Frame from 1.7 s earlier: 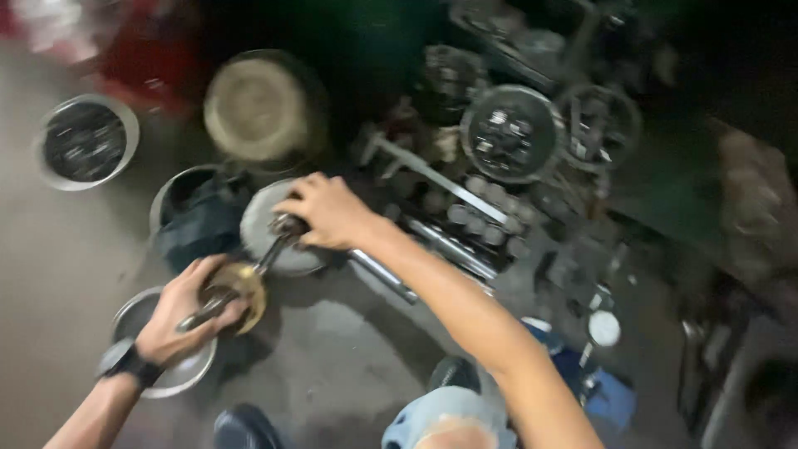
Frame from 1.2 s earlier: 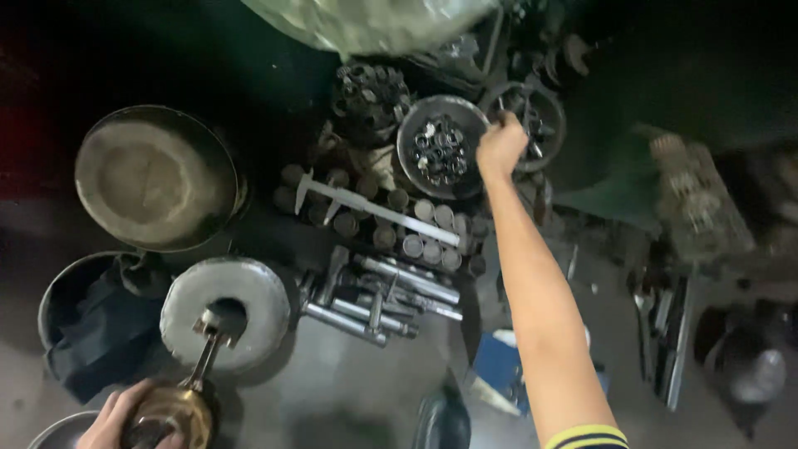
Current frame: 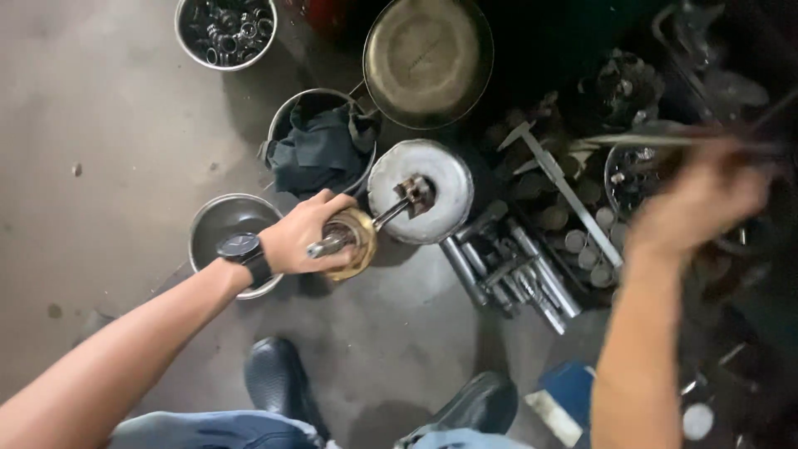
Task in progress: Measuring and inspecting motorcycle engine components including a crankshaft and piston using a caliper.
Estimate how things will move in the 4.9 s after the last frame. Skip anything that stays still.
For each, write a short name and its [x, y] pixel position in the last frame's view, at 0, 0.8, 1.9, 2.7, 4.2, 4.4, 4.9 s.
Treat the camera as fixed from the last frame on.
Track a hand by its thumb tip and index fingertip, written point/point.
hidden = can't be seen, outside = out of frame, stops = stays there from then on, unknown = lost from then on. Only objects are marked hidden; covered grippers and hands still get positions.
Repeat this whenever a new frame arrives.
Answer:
crankshaft with connecting rod: [347, 243] [347, 246] [349, 250] [346, 251] [363, 260] [345, 268] [260, 285]
small dark piston: [416, 193] [401, 208] [400, 212] [402, 210] [417, 202] [407, 238] [386, 309]
thin steel punch rod: [661, 141] [411, 203] [413, 207] [412, 199] [411, 298] stops
left hand: [349, 259]/[354, 205] [349, 261]/[352, 235] [352, 267]/[357, 234] [355, 262]/[354, 223] [367, 277]/[372, 229] [356, 276]/[360, 235] [203, 236]/[283, 231]
right hand: [714, 147]/[705, 140] [401, 207]/[410, 198] [407, 204]/[416, 198] [406, 201]/[415, 195] [423, 224]/[408, 182] [429, 199]/[414, 177] [381, 327]/[383, 288]

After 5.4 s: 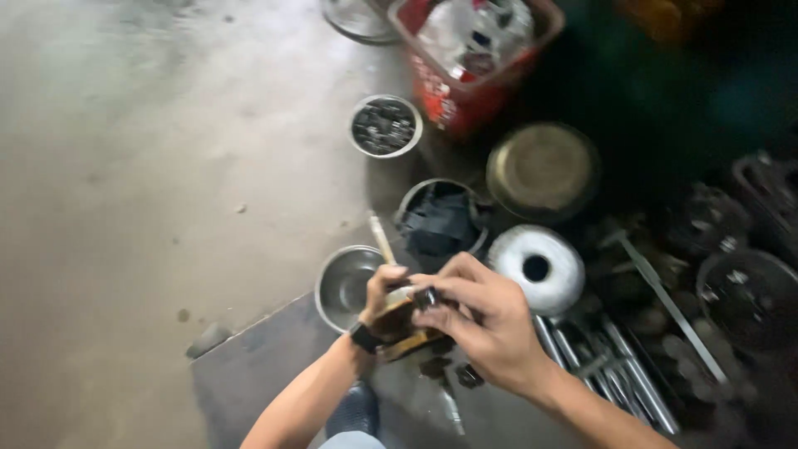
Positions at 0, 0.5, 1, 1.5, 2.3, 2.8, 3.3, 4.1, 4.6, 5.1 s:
crankshaft with connecting rod: [409, 324] [435, 331] [540, 268] [538, 271] [551, 276] [552, 278] [554, 278] [552, 283] [560, 283] [561, 282]
short steel piston pin: hidden hidden hidden hidden hidden hidden hidden [570, 392] [609, 349] [592, 301]
left hand: [404, 265]/[446, 279] [416, 273]/[472, 284] [433, 269]/[449, 269] [548, 286]/[565, 242] [553, 277]/[558, 260] [555, 281]/[560, 264] [557, 281]/[561, 264] [564, 271]/[575, 235] [563, 282]/[578, 254] [583, 312]/[604, 267]
right hand: [424, 316]/[421, 294] [441, 316]/[455, 295] [550, 268]/[561, 255] [609, 292]/[613, 277] [494, 343]/[500, 330] [487, 315]/[486, 295] [504, 309]/[510, 289] [554, 390]/[559, 368] [600, 362]/[625, 347] [599, 316]/[604, 297]

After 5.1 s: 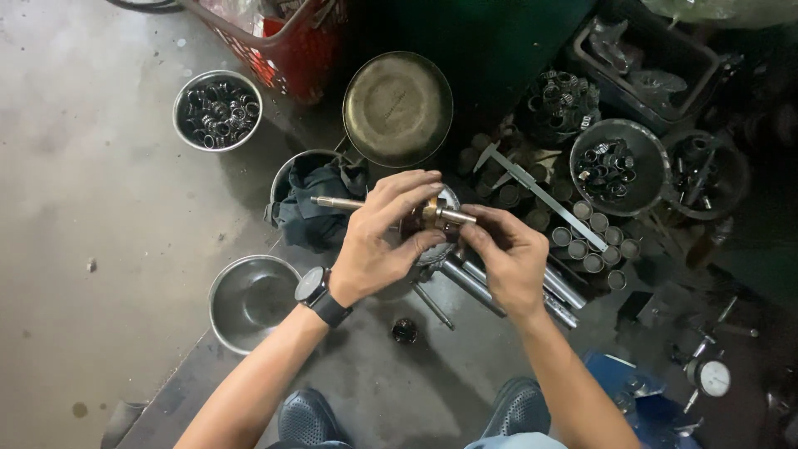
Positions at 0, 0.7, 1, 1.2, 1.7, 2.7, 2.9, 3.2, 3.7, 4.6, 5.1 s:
short steel piston pin: [458, 217] [458, 224] [485, 225] [474, 233] [465, 218] [427, 173] [420, 177] [418, 173] [420, 174] stops
left hand: [440, 235]/[439, 185] [415, 209]/[409, 202] [393, 268]/[383, 256] [411, 295]/[401, 262] [411, 246]/[413, 217] [404, 184]/[408, 162] [406, 184]/[410, 165] [402, 183]/[404, 163] [403, 180]/[404, 169] [416, 189]/[414, 167] [418, 189]/[414, 166]
right hand: [467, 229]/[467, 209] [468, 232]/[473, 217] [496, 227]/[492, 216] [470, 233]/[468, 225] [464, 222]/[464, 209] [441, 178]/[438, 164] [433, 181]/[427, 166] [433, 185]/[434, 165] [432, 188]/[432, 167] [438, 181]/[439, 169] [437, 182]/[438, 168]

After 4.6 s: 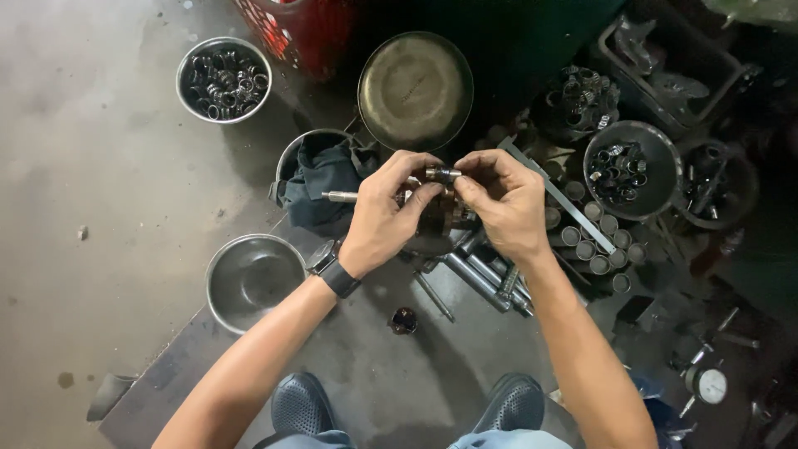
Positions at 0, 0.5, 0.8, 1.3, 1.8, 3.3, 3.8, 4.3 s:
crankshaft with connecting rod: [434, 210] [434, 208] [450, 208] [445, 206] [423, 198] [432, 194] stops
thin steel punch rod: [434, 297] [434, 297] [434, 297] [434, 297] [434, 297] [699, 145] hidden hidden
short steel piston pin: [444, 173] [446, 172] [475, 176] [462, 159] hidden [502, 197] [322, 248] [287, 264]
left hand: [437, 187]/[436, 163] [438, 187]/[436, 162] [452, 188]/[451, 161] [453, 187]/[442, 146] [359, 199]/[348, 175] [503, 232]/[513, 210] [306, 220]/[304, 205] [354, 224]/[358, 212]
right hand: [458, 180]/[459, 167] [457, 181]/[458, 166] [487, 179]/[488, 166] [486, 156]/[491, 146] [459, 203]/[459, 177] [670, 169]/[686, 173] [675, 149]/[696, 146] [431, 283]/[428, 266]

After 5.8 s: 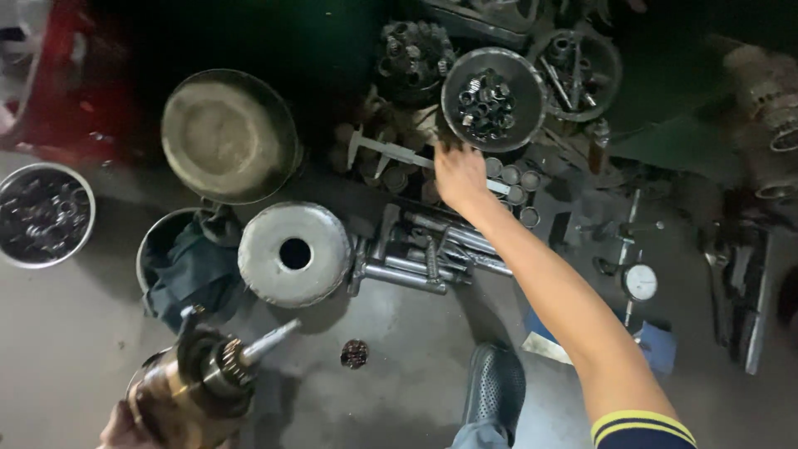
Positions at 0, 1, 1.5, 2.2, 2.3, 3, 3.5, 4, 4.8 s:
crankshaft with connecting rod: [190, 393] outside outside outside outside [270, 444] outside outside outside
steel vernier caliper: [430, 162] [374, 401] [329, 430] [343, 394] [342, 395] [342, 390] [483, 150] [462, 139] [437, 163]
left hand: outside/[142, 425] outside/[212, 397] outside/[227, 391] outside/[228, 386] outside/[230, 388] outside/[224, 383] outside/[227, 408] outside/[224, 402] outside/[187, 402]
right hand: [445, 168]/[440, 138] [381, 398]/[340, 352] [332, 434]/[261, 399] [342, 408]/[275, 383] [340, 413]/[273, 386] [337, 410]/[276, 384] [451, 148]/[458, 116] [446, 147]/[451, 134] [413, 168]/[419, 154]

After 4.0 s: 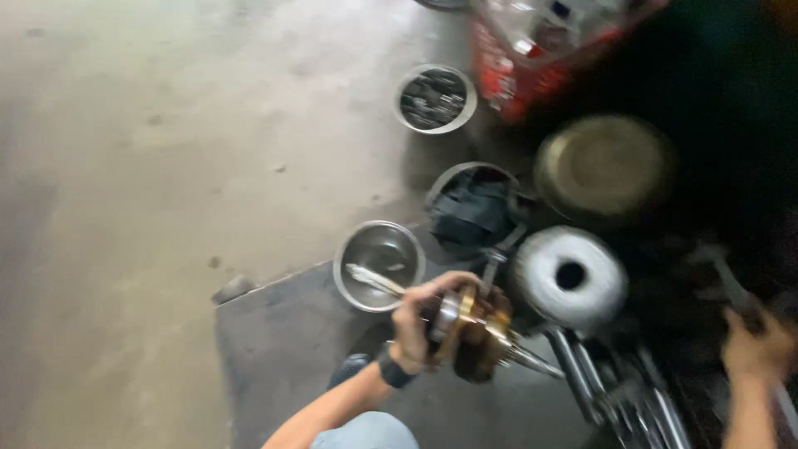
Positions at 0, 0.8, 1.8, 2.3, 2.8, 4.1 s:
crankshaft with connecting rod: [469, 329] [415, 310] [438, 311] [456, 328] outside outside
steel vernier caliper: [754, 327] [728, 319] [736, 329] [778, 347] stops
left hand: [420, 284]/[474, 284] [404, 272]/[424, 258] [412, 269]/[447, 267] [402, 318]/[444, 318] outside outside
right hand: [727, 316]/[745, 313] [700, 300]/[717, 297] [680, 310]/[695, 322] [701, 324]/[722, 317] outside outside

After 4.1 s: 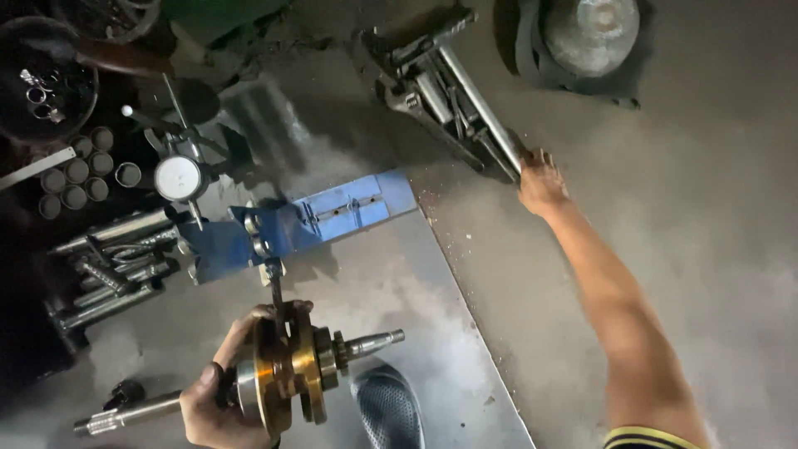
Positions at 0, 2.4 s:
right hand: [522, 188]/[526, 154] [562, 96]/[561, 108]

